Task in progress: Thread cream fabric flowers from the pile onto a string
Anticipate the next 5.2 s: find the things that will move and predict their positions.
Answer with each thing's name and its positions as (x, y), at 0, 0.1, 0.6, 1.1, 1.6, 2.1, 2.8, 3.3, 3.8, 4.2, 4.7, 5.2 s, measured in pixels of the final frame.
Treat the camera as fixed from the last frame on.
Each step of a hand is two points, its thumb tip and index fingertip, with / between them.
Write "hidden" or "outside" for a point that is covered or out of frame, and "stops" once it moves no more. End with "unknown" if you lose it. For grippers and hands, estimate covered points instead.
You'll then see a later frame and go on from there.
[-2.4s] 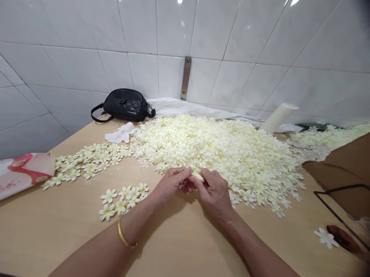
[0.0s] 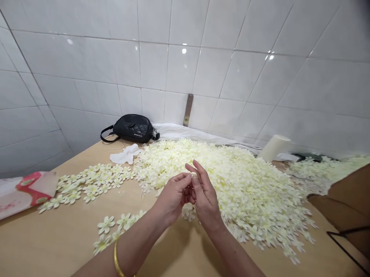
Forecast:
small stack of cream fabric flowers: (193, 175) (191, 188) (189, 205) (188, 207) (186, 208) (188, 209) (186, 210) (188, 203) (188, 211) (188, 208) (179, 215) (189, 206)
left hand: (194, 174)/(195, 183) (193, 186)/(190, 192) (189, 206)/(183, 204) (186, 206)/(184, 202) (183, 210)/(185, 204) (190, 212)/(187, 210) (189, 204)/(184, 213) (192, 208)/(188, 213) (190, 209)/(189, 216) (190, 212)/(188, 217) (183, 198)/(182, 206) (190, 208)/(184, 208)
right hand: (197, 178)/(195, 162) (193, 191)/(190, 173) (191, 211)/(193, 199) (192, 208)/(191, 211) (192, 210)/(189, 211) (183, 217)/(188, 209) (190, 208)/(188, 217) (192, 207)/(189, 203) (190, 207)/(189, 221) (190, 212)/(185, 216) (183, 221)/(183, 235) (194, 205)/(190, 218)

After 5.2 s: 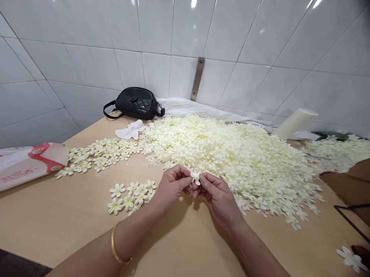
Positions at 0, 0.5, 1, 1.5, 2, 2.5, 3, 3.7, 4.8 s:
small stack of cream fabric flowers: (195, 177) (196, 176) (191, 177) (188, 172) (194, 173) (194, 176) (191, 174) (191, 174) (193, 176)
left hand: (197, 178)/(190, 179) (197, 178)/(194, 175) (192, 179)/(191, 180) (191, 172)/(190, 176) (193, 173)/(192, 180) (194, 173)/(193, 179) (191, 169)/(188, 174) (190, 168)/(190, 177) (200, 182)/(193, 175)
right hand: (201, 176)/(196, 187) (198, 179)/(196, 186) (199, 185)/(190, 179) (196, 184)/(189, 169) (198, 179)/(197, 168) (199, 177)/(196, 176) (201, 183)/(193, 174) (200, 182)/(192, 175) (202, 181)/(197, 185)

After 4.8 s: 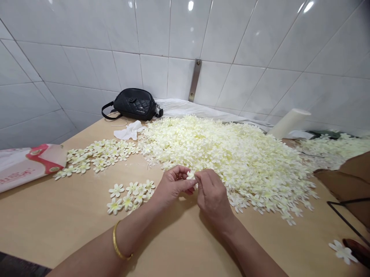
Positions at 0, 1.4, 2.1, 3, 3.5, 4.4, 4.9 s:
small stack of cream fabric flowers: (191, 175) (190, 177) (192, 182) (192, 184) (195, 185) stops
left hand: (198, 181)/(191, 174) (192, 179)/(192, 176) (195, 179)/(191, 184) (193, 182)/(188, 188) (191, 173)/(195, 185) (199, 185)/(195, 191) (198, 182)/(195, 187)
right hand: (200, 180)/(195, 184) (194, 180)/(193, 178) (199, 175)/(199, 187) (197, 176)/(199, 187) (202, 177)/(201, 184) (199, 178)/(197, 185) (202, 173)/(203, 181)

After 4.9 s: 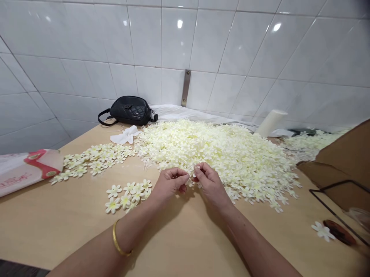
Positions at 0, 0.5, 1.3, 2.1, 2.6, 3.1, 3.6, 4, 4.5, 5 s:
small stack of cream fabric flowers: (191, 178) (191, 175) (184, 170) (184, 174) (188, 174) (190, 178) (190, 178) (185, 173) (182, 172) (186, 176)
left hand: (192, 175)/(190, 181) (191, 175)/(188, 180) (183, 174)/(181, 165) (188, 180)/(184, 168) (185, 177)/(184, 171) (190, 177)/(190, 181) (189, 177)/(185, 181) (185, 171)/(181, 177) (183, 170)/(178, 176) (188, 175)/(183, 180)
right hand: (195, 167)/(196, 175) (193, 168)/(196, 180) (213, 128)/(211, 130) (190, 176)/(188, 184) (197, 171)/(199, 180) (195, 174)/(193, 181) (197, 172)/(198, 181) (214, 141)/(214, 148) (201, 149)/(197, 152) (192, 176)/(186, 177)

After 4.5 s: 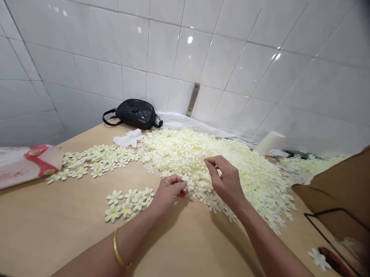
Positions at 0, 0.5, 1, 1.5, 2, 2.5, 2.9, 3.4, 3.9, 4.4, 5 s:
small stack of cream fabric flowers: (188, 185) (192, 191) (191, 189) (194, 191) (188, 185) (187, 183) (191, 187) (189, 185) (189, 188) (190, 190) (191, 186)
left hand: (189, 183)/(184, 189) (195, 190)/(189, 194) (194, 193)/(188, 194) (192, 196)/(188, 196) (189, 187)/(185, 192) (194, 191)/(189, 194) (191, 185)/(189, 189) (189, 188)/(185, 182) (190, 185)/(188, 181) (190, 190)/(189, 183) (190, 185)/(187, 181)
right hand: (209, 165)/(204, 167) (197, 191)/(191, 191) (196, 193)/(190, 193) (200, 189)/(195, 193) (221, 148)/(216, 149) (195, 187)/(190, 186) (206, 160)/(203, 165) (197, 182)/(191, 180) (194, 190)/(188, 194) (196, 188)/(193, 195) (239, 162)/(235, 166)

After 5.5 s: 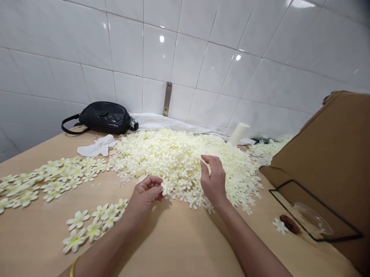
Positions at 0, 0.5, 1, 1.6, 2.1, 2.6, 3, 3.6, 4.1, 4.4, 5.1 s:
right hand: (204, 165)/(199, 158) (216, 163)/(211, 160) (170, 188)/(166, 190) (171, 189)/(170, 196) (172, 187)/(172, 195) (183, 177)/(182, 184) (201, 150)/(199, 153) (169, 190)/(165, 195) (180, 174)/(178, 181) (198, 147)/(195, 148) (187, 166)/(182, 164)

